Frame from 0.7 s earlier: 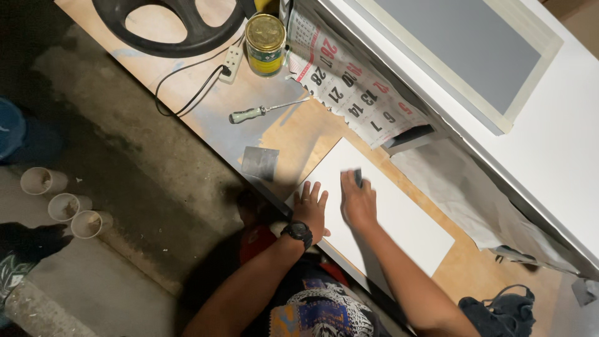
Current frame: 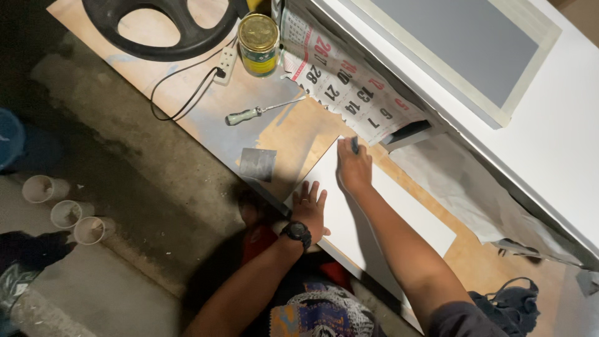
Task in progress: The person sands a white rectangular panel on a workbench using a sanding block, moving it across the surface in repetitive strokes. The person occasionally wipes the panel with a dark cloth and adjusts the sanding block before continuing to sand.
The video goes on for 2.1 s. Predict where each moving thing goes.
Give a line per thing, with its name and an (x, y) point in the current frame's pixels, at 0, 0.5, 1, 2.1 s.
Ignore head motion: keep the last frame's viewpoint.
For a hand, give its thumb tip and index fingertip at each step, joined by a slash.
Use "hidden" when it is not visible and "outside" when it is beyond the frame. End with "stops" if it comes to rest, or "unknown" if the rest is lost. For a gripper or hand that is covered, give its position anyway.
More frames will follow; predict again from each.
dark gray sanding block: (355, 145) (357, 152) (358, 172) (368, 194)
right hand: (349, 165)/(341, 146) (350, 171)/(341, 152) (352, 188)/(343, 169) (363, 207)/(354, 187)

